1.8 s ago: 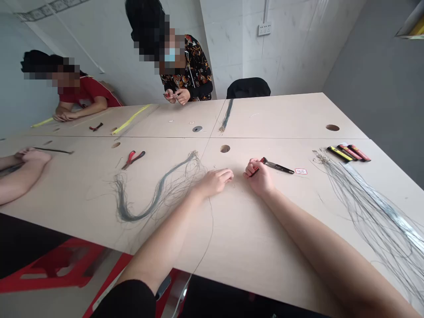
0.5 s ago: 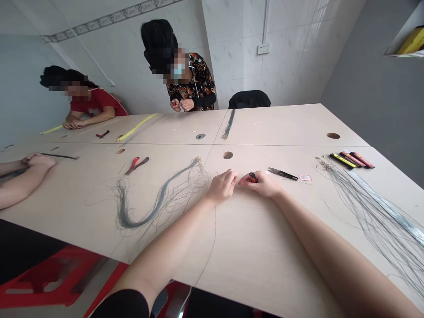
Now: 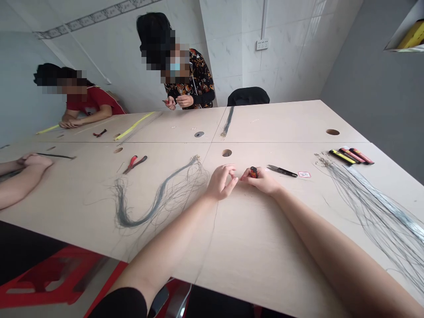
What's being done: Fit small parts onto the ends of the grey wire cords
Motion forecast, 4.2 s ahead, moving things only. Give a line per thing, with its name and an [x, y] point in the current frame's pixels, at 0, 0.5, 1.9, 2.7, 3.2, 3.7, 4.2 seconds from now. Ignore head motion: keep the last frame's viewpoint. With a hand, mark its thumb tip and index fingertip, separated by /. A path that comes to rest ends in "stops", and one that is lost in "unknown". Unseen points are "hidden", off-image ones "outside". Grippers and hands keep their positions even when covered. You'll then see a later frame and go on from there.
grey wire cord: [215, 223] [206, 227] [203, 230] stops
left hand: [236, 178]/[237, 172] [241, 183]/[237, 187] stops

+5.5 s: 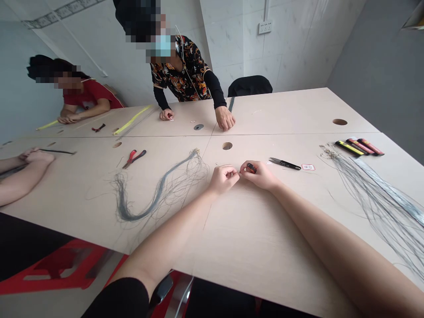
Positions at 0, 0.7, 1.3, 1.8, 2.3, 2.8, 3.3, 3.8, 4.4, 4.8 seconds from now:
black and orange lighter: [250, 168] [251, 167] [254, 160] [246, 168] [248, 170] [245, 172] stops
grey wire cord: [201, 227] [202, 226] [234, 167] stops
left hand: [236, 175]/[235, 181] [237, 173]/[237, 179] [233, 164]/[234, 171] [234, 167]/[236, 174] stops
right hand: [243, 173]/[241, 175] [244, 172]/[242, 175] [244, 162]/[239, 170] [245, 160]/[244, 176] [244, 165]/[251, 181] [241, 172]/[249, 183] stops

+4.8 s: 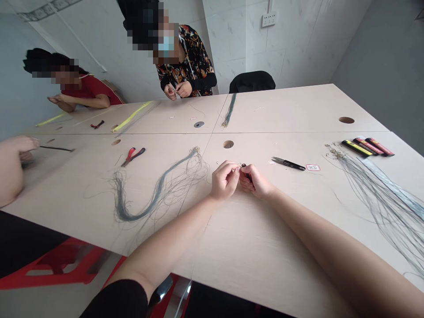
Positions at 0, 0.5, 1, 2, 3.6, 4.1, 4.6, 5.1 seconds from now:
black and orange lighter: [245, 170] [247, 171] [257, 162] [253, 163] outside outside [388, 142] [328, 147]
grey wire cord: [238, 167] [239, 167] [238, 167] [238, 167] [305, 142] [337, 150] [361, 156] hidden
left hand: [239, 168]/[241, 173] [239, 168]/[240, 174] [238, 168]/[237, 176] [237, 168]/[238, 174] [226, 158]/[232, 173] [227, 159]/[231, 173] [230, 162]/[232, 174] [241, 174]/[235, 185]
right hand: [241, 171]/[251, 181] [241, 168]/[251, 179] [242, 164]/[242, 169] [240, 164]/[241, 170] outside unknown

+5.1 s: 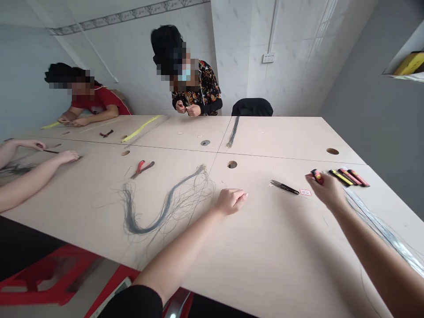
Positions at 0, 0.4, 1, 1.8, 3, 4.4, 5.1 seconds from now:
black and orange lighter: [317, 177] [276, 189] [280, 186] [285, 180] [263, 190] stops
grey wire cord: hidden hidden hidden [235, 180] [250, 189] [250, 188] [254, 190]
left hand: [245, 194]/[239, 204] [225, 182]/[223, 187] [227, 187]/[221, 184] [234, 182]/[237, 185] [247, 186]/[246, 190] [248, 186]/[247, 191] [253, 190]/[250, 195]
right hand: [306, 177]/[311, 184] [261, 189]/[267, 195] [268, 186]/[276, 195] [273, 176]/[281, 186] [253, 192]/[257, 193] [257, 191]/[256, 194] [258, 191]/[258, 194]

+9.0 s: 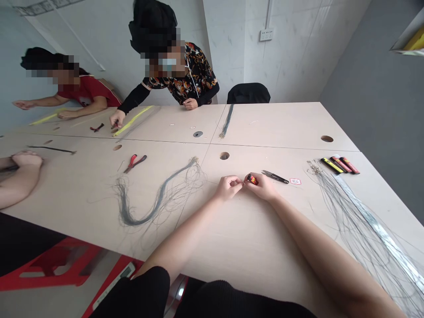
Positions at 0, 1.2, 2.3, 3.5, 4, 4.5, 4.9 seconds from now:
black and orange lighter: [252, 179] [251, 179] [251, 180] [262, 172] stops
grey wire cord: [242, 183] [245, 176] stops
left hand: [243, 184]/[241, 187] [245, 175]/[243, 181] stops
right hand: [248, 183]/[247, 185] [247, 176]/[253, 189] [247, 179]/[254, 188] [251, 171]/[253, 178] [246, 173]/[245, 175] stops

